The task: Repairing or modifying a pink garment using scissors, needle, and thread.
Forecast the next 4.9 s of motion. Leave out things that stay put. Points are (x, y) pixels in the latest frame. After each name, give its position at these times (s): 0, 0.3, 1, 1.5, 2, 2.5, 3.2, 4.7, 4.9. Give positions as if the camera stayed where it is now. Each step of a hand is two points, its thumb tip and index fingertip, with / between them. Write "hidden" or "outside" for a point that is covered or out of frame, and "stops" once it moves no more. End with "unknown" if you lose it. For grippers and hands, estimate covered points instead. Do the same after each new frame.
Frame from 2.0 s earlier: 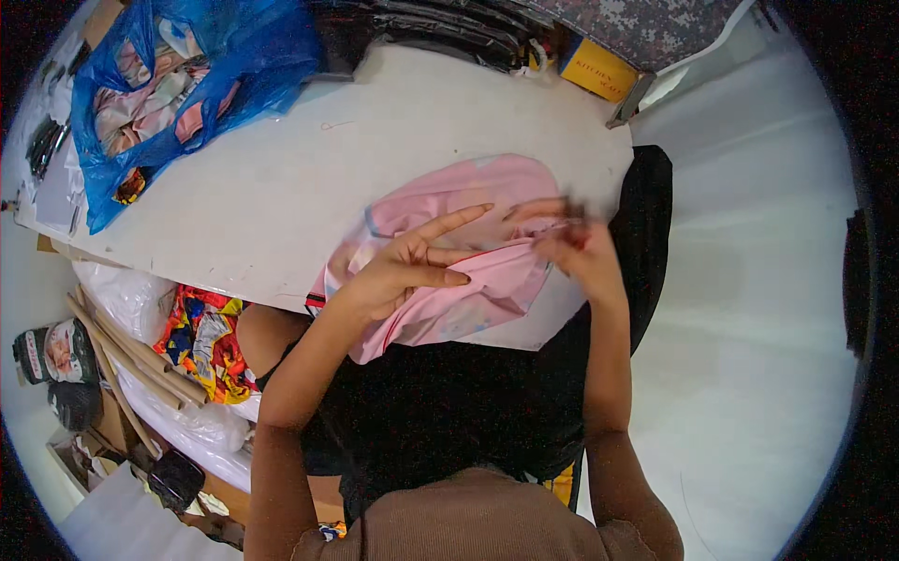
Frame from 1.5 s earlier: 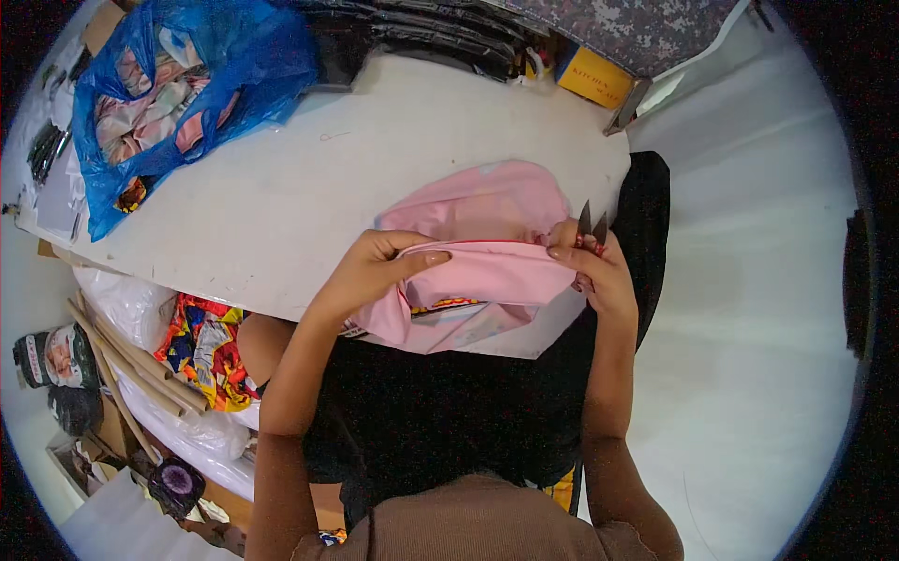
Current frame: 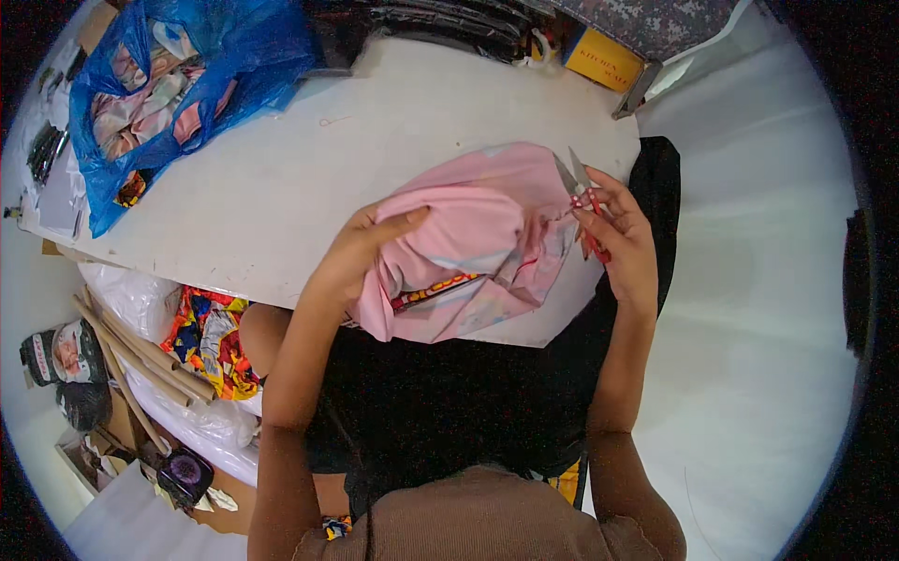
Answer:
red-handled thread snips: (584, 201) (576, 208) (543, 227) (540, 230) (530, 229) (550, 233) (562, 224) (566, 249) (545, 265)
right hand: (583, 212)/(584, 178) (583, 215)/(583, 182) (564, 227)/(571, 213) (558, 230)/(567, 217) (553, 226)/(559, 215) (572, 226)/(578, 219) (572, 241)/(564, 187) (519, 244)/(519, 230) (501, 251)/(501, 239)

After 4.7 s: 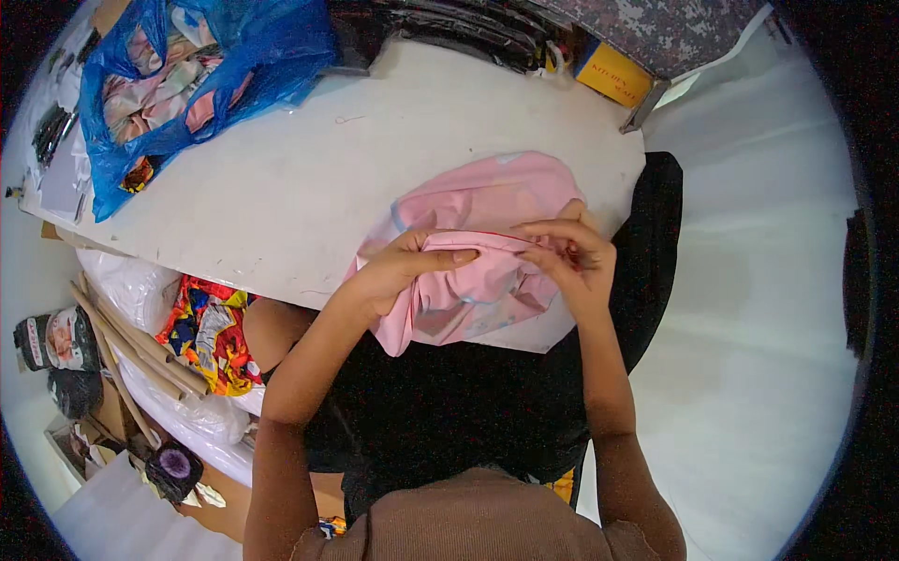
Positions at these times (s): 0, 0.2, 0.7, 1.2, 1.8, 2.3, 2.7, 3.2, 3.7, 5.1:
red-handled thread snips: (573, 254) (553, 268) (557, 263) (577, 252) (557, 233) (511, 252) (506, 264) (534, 257) (536, 262) (547, 226)
right hand: (528, 248)/(529, 234) (511, 253)/(511, 242) (515, 254)/(521, 231) (534, 234)/(535, 226) (542, 234)/(557, 228) (502, 257)/(489, 232) (500, 246)/(489, 232) (509, 252)/(497, 231) (496, 257)/(494, 236) (500, 238)/(501, 235)

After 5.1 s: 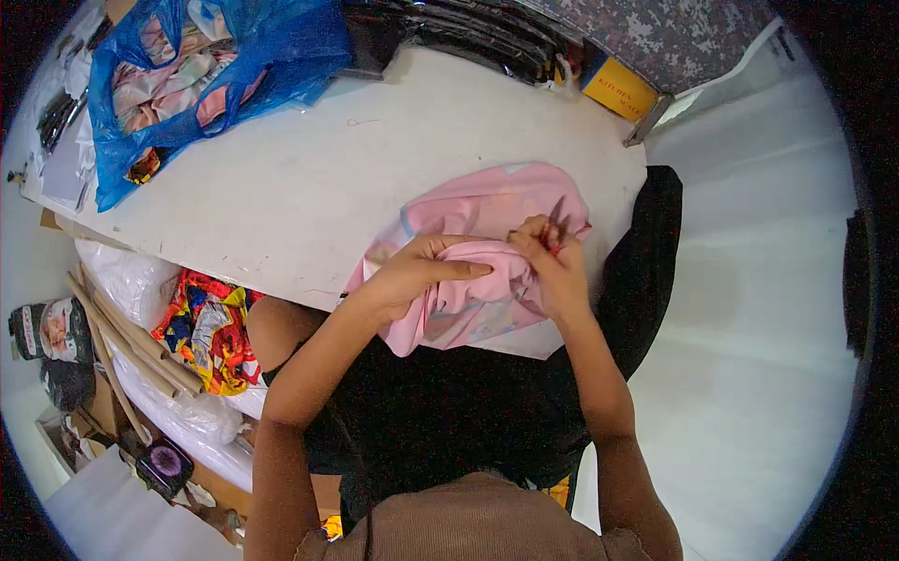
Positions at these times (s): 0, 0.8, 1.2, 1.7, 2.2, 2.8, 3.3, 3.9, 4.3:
red-handled thread snips: (555, 234) (535, 265) (543, 259) (542, 265) (533, 286) (611, 236) (556, 245) (567, 251) (562, 260)
left hand: (482, 272)/(494, 255) (480, 272)/(494, 253) (480, 274)/(494, 255) (481, 275)/(497, 251) (476, 272)/(496, 257) (486, 278)/(504, 266) (476, 256)/(489, 249) stops
right hand: (509, 244)/(510, 242) (497, 260)/(501, 246) (532, 230)/(538, 233) (506, 261)/(506, 239) (503, 264)/(508, 251) (583, 214)/(580, 215) (550, 250)/(560, 231) (549, 264)/(571, 239) (542, 275)/(566, 242)

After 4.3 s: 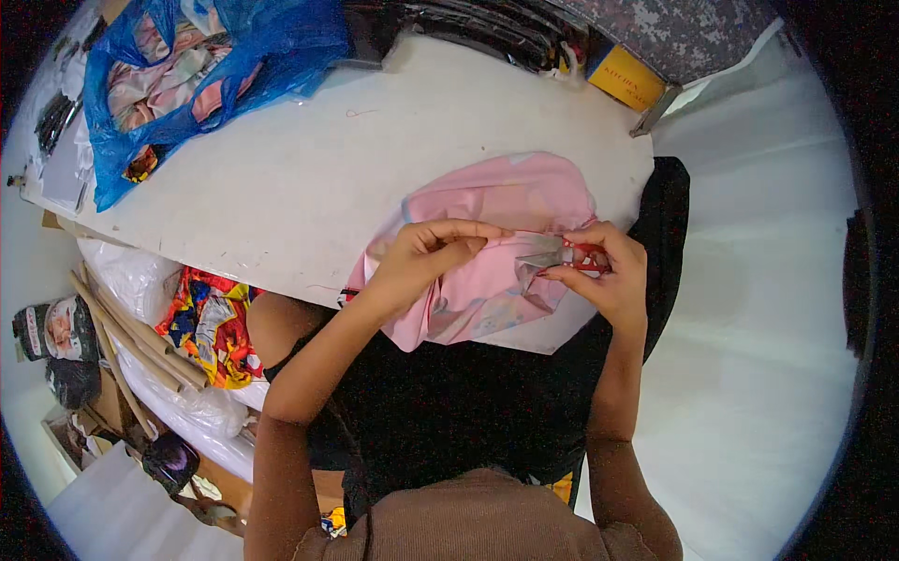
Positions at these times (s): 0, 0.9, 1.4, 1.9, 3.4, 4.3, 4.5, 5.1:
pink garment: (478, 248) (477, 247) (476, 246) (477, 248) (487, 250) (519, 233) (501, 240) (517, 243)
red-handled thread snips: (569, 255) (549, 258) (548, 257) (549, 259) (565, 239) (660, 223) (637, 227) (617, 234)
left hand: (477, 251)/(493, 233) (484, 269)/(493, 241) (486, 270)/(494, 242) (489, 273)/(499, 245) (440, 191)/(455, 179) (394, 190)/(400, 185) (392, 170)/(404, 174) (510, 251)/(516, 226)
right hand: (548, 271)/(573, 237) (536, 272)/(565, 249) (533, 270)/(564, 251) (533, 273)/(564, 251) (532, 252)/(542, 250) (637, 213)/(637, 224) (616, 220)/(613, 228) (591, 231)/(579, 244)

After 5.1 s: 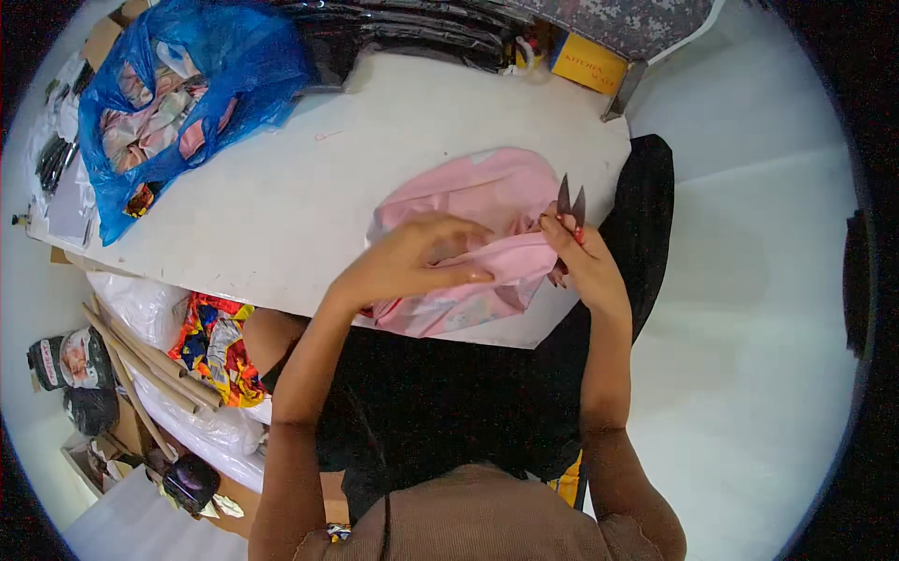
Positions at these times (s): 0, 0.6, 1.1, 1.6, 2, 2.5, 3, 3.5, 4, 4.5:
red-handled thread snips: (570, 222) (568, 225) (553, 232) (522, 239) (518, 238) (543, 245) (511, 260) (526, 265) (559, 235) (493, 239)
left hand: (462, 251)/(468, 227) (489, 246)/(488, 230) (482, 229)/(487, 206) (459, 259)/(475, 243) (456, 257)/(471, 245) (462, 265)/(477, 249) (461, 270)/(478, 255) (461, 264)/(478, 252) stops
right hand: (541, 222)/(532, 237) (539, 232)/(549, 239) (539, 244)/(561, 212) (514, 257)/(531, 221) (511, 254)/(526, 222) (517, 247)/(527, 220) (501, 257)/(489, 237) (522, 256)/(495, 240) (528, 231)/(527, 211) (487, 250)/(500, 221)

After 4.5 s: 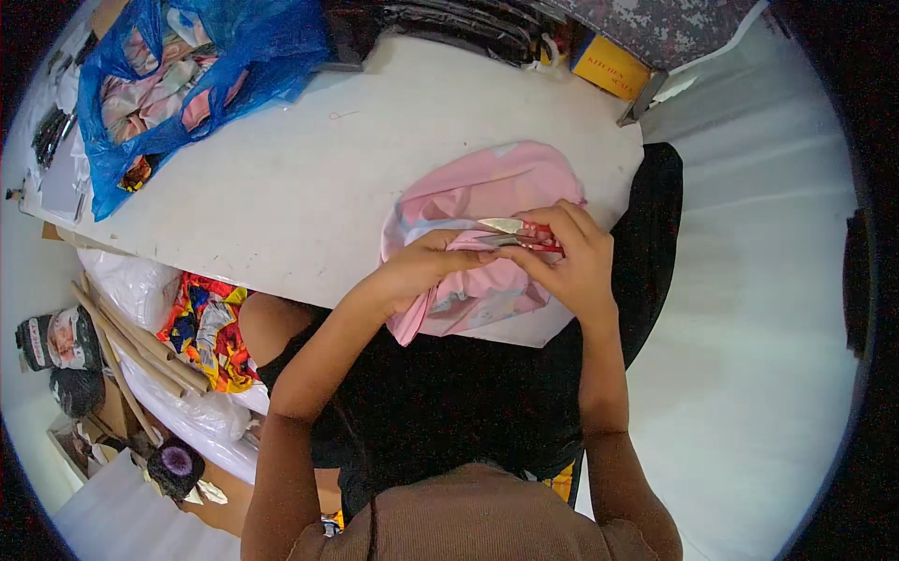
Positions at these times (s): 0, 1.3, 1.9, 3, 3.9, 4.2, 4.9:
red-handled thread snips: (521, 236) (526, 240) (507, 272) (579, 231) (590, 237) stops
left hand: (488, 257)/(501, 244) (486, 270)/(499, 252) (495, 273)/(501, 258) (451, 247)/(463, 232) (423, 188)/(432, 192) (454, 258)/(447, 241) (459, 232)/(440, 225)
right hand: (513, 247)/(531, 218) (501, 261)/(513, 234) (507, 266)/(492, 247) (538, 254)/(550, 237) (554, 251)/(569, 248) (560, 237)/(576, 239) (562, 242)/(580, 244)

